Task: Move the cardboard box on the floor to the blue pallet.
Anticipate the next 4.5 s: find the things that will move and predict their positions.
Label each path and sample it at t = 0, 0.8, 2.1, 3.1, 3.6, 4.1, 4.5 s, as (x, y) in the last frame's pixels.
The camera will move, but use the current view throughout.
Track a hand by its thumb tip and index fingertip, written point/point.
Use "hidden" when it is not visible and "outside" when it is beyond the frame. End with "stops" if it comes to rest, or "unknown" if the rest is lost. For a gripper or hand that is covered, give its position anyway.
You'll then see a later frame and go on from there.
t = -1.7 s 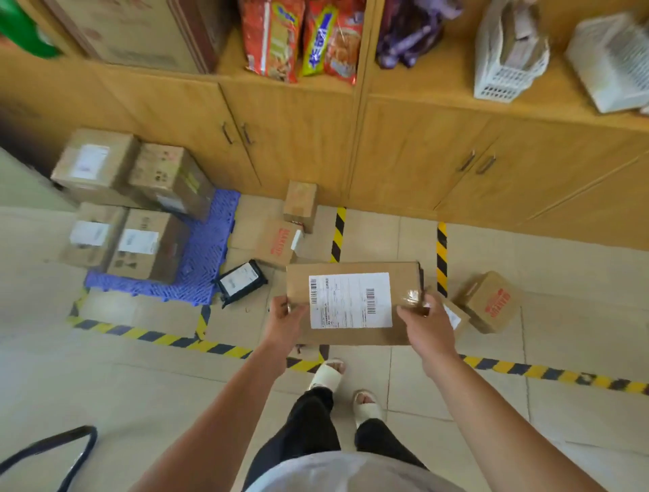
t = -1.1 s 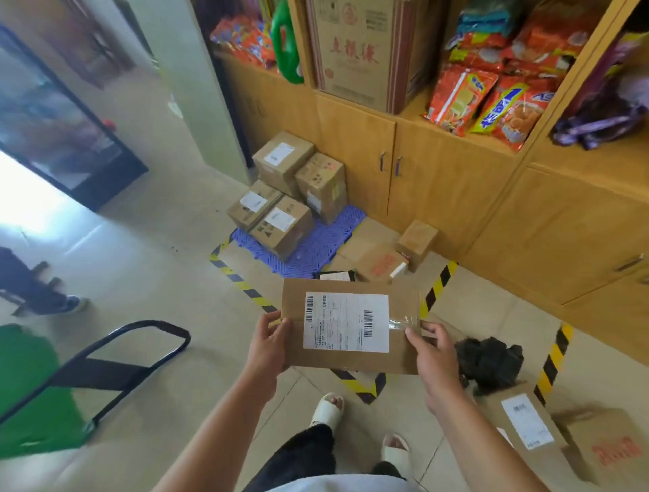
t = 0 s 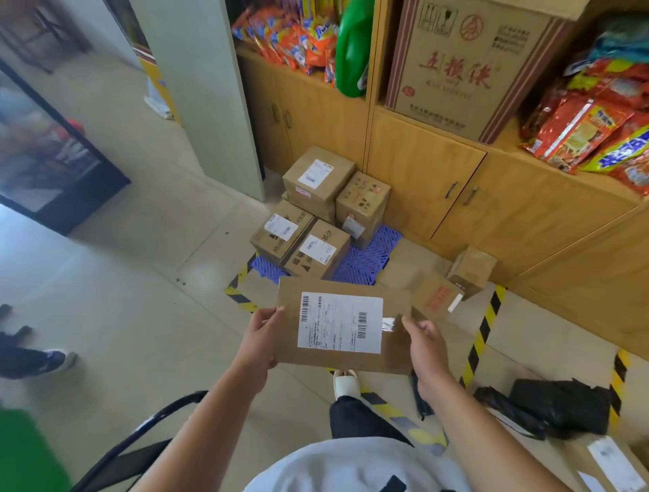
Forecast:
brown cardboard box with purple handling symbols: (343, 326) (292, 248) (351, 258) (355, 249) stops
left hand: (282, 309)/(286, 315) (278, 202)/(275, 223) (353, 267)/(358, 253) (317, 264)/(322, 241) (322, 252)/(323, 238) (348, 255)/(342, 258) (368, 296)/(366, 298)
right hand: (406, 318)/(409, 336) (351, 280)/(343, 291) (359, 266)/(367, 264) (363, 254)/(370, 256) (363, 254)/(373, 257) (396, 288)/(395, 291) (405, 313)/(407, 316)

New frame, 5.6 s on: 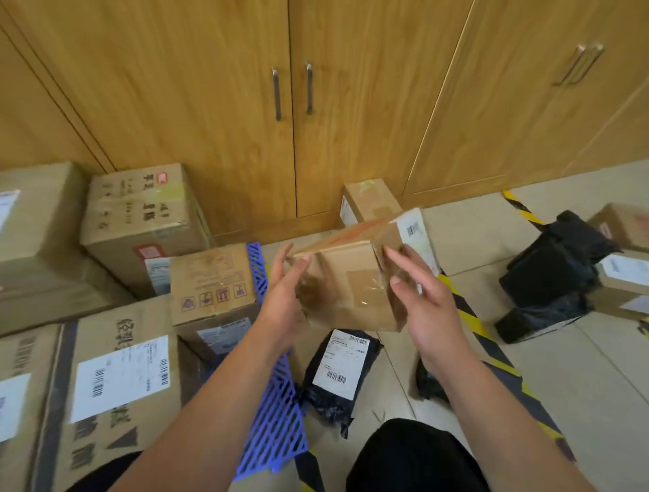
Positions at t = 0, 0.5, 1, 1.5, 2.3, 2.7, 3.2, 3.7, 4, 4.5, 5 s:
cardboard box with red MAKEUP print: (363, 276) (266, 276) (134, 311) outside outside outside outside outside stops
left hand: (313, 255)/(300, 240) (168, 304)/(192, 301) outside/(98, 300) outside outside outside outside outside outside/(155, 479) unknown
right hand: (391, 276)/(383, 246) (282, 291)/(302, 278) (173, 368)/(186, 276) (101, 392)/(67, 317) outside outside (9, 395)/outside (96, 386)/(97, 345) (280, 384)/(269, 355) unknown

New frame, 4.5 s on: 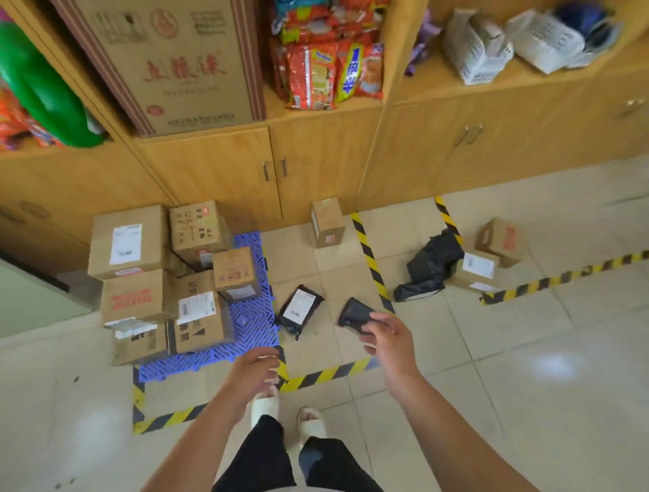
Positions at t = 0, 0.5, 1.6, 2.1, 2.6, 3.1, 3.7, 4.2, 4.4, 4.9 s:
taped MAKEUP cardboard box with shipping label: (328, 222) (328, 222) (328, 222) (328, 217) (324, 236) (287, 238) (290, 262) (228, 341) (197, 384) (55, 414)
left hand: (278, 365)/(281, 358) (350, 263)/(354, 262) (326, 225)/(328, 222) (329, 266)/(330, 266) (320, 278)/(321, 283) (273, 275)/(274, 289) (307, 287)/(291, 306) (226, 401)/(211, 394) (164, 472)/(156, 443) outside
right hand: (369, 328)/(366, 319) (434, 264)/(433, 259) (344, 185)/(354, 182) (320, 227)/(329, 230) (327, 228)/(333, 227) (320, 202)/(320, 211) (327, 200)/(308, 233) (239, 263)/(223, 266) (185, 296)/(165, 281) (49, 350)/(24, 354)

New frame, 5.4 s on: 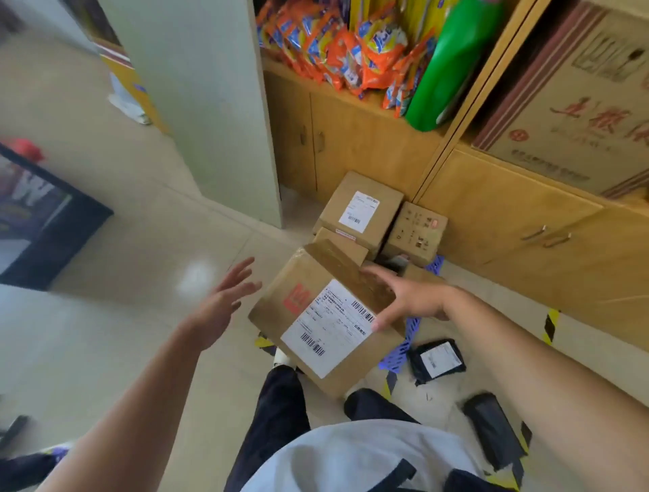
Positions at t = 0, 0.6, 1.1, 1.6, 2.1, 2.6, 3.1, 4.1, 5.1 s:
taped MAKEUP cardboard box with shipping label: (327, 317) (381, 314) (377, 281) (375, 278) (382, 282) (383, 281) (381, 283) (381, 283) hidden
left hand: (259, 284)/(259, 260) (298, 289)/(299, 279) (316, 275)/(316, 253) (315, 277)/(316, 263) (318, 283)/(320, 271) (322, 282)/(322, 272) (318, 307)/(320, 299) (446, 413)/(453, 416) outside
right hand: (371, 330)/(359, 273) (362, 330)/(401, 331) (348, 293)/(388, 292) (362, 296)/(390, 282) (373, 310)/(391, 300) (377, 308)/(396, 299) (381, 335)/(401, 328) outside outside

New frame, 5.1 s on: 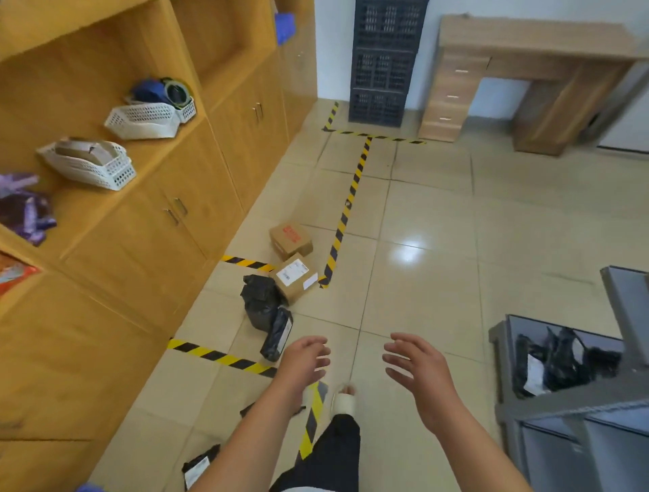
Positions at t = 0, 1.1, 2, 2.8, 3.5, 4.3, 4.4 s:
MAKEUP cardboard box with shipping label and red sticker: (291, 240) (291, 240) (291, 240) (290, 208) (256, 122) (300, 138) (306, 124)
left hand: (321, 348)/(328, 343) (302, 182)/(303, 185) (292, 218)/(291, 219) (295, 200)/(287, 204) (242, 107)/(237, 107) (295, 129)/(298, 139) (302, 128)/(301, 140)
right hand: (395, 346)/(389, 339) (338, 146)/(337, 149) (305, 201)/(307, 205) (291, 181)/(291, 187) (264, 73)/(254, 78) (305, 81)/(275, 79) (309, 85)/(283, 83)

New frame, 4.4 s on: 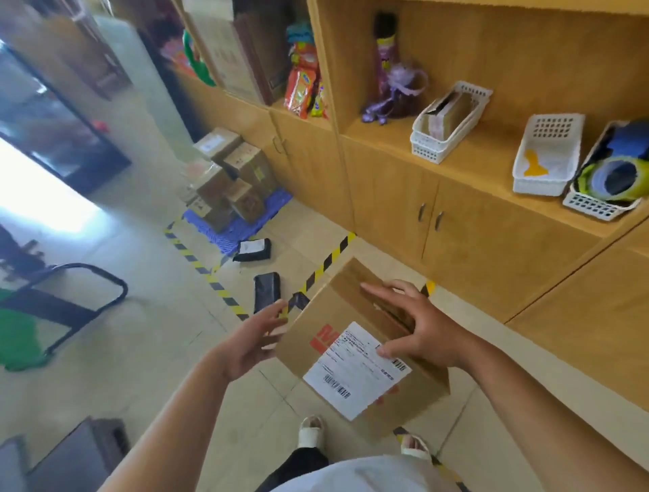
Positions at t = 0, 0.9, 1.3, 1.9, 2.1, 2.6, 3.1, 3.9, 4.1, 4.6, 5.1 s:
MAKEUP cardboard box with shipping label and red sticker: (362, 348) (110, 282) (81, 229) (65, 178) (71, 157) (91, 118) (108, 93) (130, 102) (142, 115) (203, 111) (214, 120)
left hand: (288, 306)/(295, 309) (40, 287)/(59, 249) (10, 223)/(28, 217) (14, 168)/(23, 160) (25, 144)/(38, 134) (56, 100)/(70, 92) (81, 74)/(94, 66) (111, 90)/(119, 82) (124, 103)/(135, 100) (184, 107)/(191, 105) (193, 111)/(202, 112)
right hand: (377, 355)/(361, 285) (80, 243)/(85, 228) (86, 180)/(96, 185) (73, 140)/(78, 151) (83, 124)/(88, 135) (108, 95)/(106, 103) (120, 77)/(119, 81) (123, 103)/(130, 101) (134, 111)/(140, 109) (193, 114)/(201, 109) (207, 121)/(217, 121)

